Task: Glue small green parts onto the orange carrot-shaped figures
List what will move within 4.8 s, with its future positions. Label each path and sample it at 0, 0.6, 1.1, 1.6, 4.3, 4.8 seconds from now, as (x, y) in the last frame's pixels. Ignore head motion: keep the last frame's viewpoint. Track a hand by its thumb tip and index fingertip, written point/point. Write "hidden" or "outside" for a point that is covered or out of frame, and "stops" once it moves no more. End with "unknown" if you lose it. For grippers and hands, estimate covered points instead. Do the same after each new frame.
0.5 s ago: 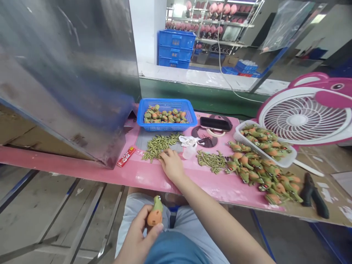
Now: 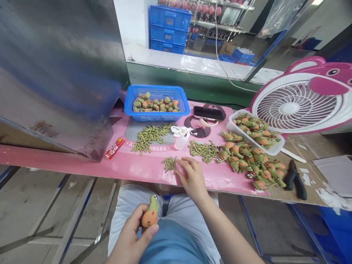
orange and green carrot-shaped figure: (151, 214) (154, 216) (163, 221) (172, 232) (155, 193) (155, 211)
translucent needle-tip glue bottle: (181, 142) (181, 142) (181, 142) (181, 142) (181, 142) (190, 166)
small curved green part: hidden hidden (185, 239) (183, 246) (153, 188) (154, 197)
left hand: (159, 220)/(156, 218) (162, 224)/(158, 221) (168, 231)/(165, 229) (171, 243)/(168, 249) (156, 196)/(154, 192) (150, 202)/(155, 200)
right hand: (179, 168)/(176, 161) (176, 168)/(173, 166) (184, 243)/(188, 241) (183, 254)/(189, 254) unknown

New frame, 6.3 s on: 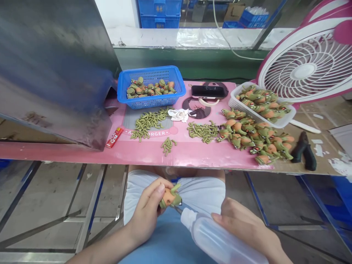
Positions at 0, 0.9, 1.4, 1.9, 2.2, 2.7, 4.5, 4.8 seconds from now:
translucent needle-tip glue bottle: (237, 232) (223, 242) (225, 245) (227, 246) (227, 244) (221, 241) (194, 143) (194, 143)

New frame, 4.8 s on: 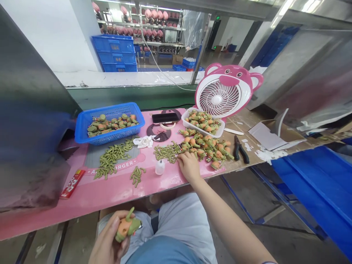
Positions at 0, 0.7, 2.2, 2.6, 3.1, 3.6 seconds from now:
orange and green carrot-shaped figure: hidden (144, 231) (147, 237) (148, 239) (148, 237) (142, 231)
small curved green part: hidden (150, 224) (145, 229) (146, 232) (145, 231) (135, 231)
right hand: (180, 156)/(179, 158) (156, 218)/(151, 222) (150, 222)/(147, 224) (153, 222)/(154, 234) (153, 220)/(150, 229) (144, 245)/(151, 242)

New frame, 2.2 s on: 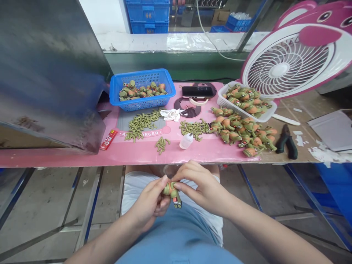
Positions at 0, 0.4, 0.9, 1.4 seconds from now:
left hand: (173, 175)/(172, 192) (177, 178)/(173, 193) (176, 178)/(172, 192) (168, 170)/(170, 179)
right hand: (175, 183)/(173, 183) (178, 184)/(178, 193) (179, 182)/(176, 188) (174, 197)/(176, 197)

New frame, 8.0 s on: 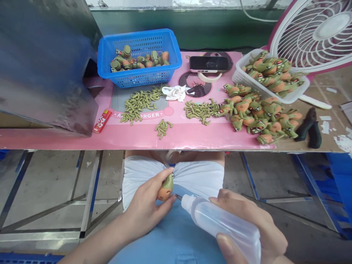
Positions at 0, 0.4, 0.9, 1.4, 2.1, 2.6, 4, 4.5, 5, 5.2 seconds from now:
orange and green carrot-shaped figure: (166, 188) (166, 188) (166, 188) (157, 177) (136, 170) (153, 181) (163, 193) (165, 195) (156, 190) (156, 192)
translucent needle-tip glue bottle: (223, 224) (220, 224) (216, 221) (211, 191) (229, 131) stops
small curved green part: hidden hidden hidden hidden hidden hidden (164, 200) (164, 203) (158, 189) (154, 189)
left hand: (167, 193)/(174, 170) (166, 194)/(174, 170) (166, 193)/(173, 171) (160, 179)/(163, 159) (144, 170)/(142, 154) (159, 189)/(159, 165) (161, 195)/(172, 177) (161, 198)/(176, 179) (167, 200)/(171, 174) (167, 207)/(171, 177)
right hand: (223, 232)/(215, 208) (218, 225)/(212, 205) (214, 223)/(211, 208) (215, 195)/(205, 182) (214, 143)/(234, 135) (170, 121)/(165, 119) (164, 201)/(168, 207) (165, 205)/(170, 210) (167, 214)/(177, 211) (175, 205)/(167, 198)

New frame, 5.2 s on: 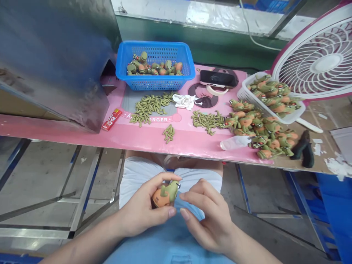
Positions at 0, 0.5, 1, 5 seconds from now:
orange and green carrot-shaped figure: (166, 194) (173, 194) (180, 186) (174, 191)
translucent needle-tip glue bottle: (235, 143) (235, 143) (235, 143) (227, 235)
small curved green part: (164, 191) (172, 180) (187, 176) (183, 185)
left hand: (178, 209)/(180, 181) (179, 199)/(178, 169) (179, 174)/(174, 177) (171, 175)/(176, 184)
right hand: (186, 208)/(180, 201) (185, 200)/(180, 188) (236, 144)/(256, 141) (232, 243)/(217, 212)

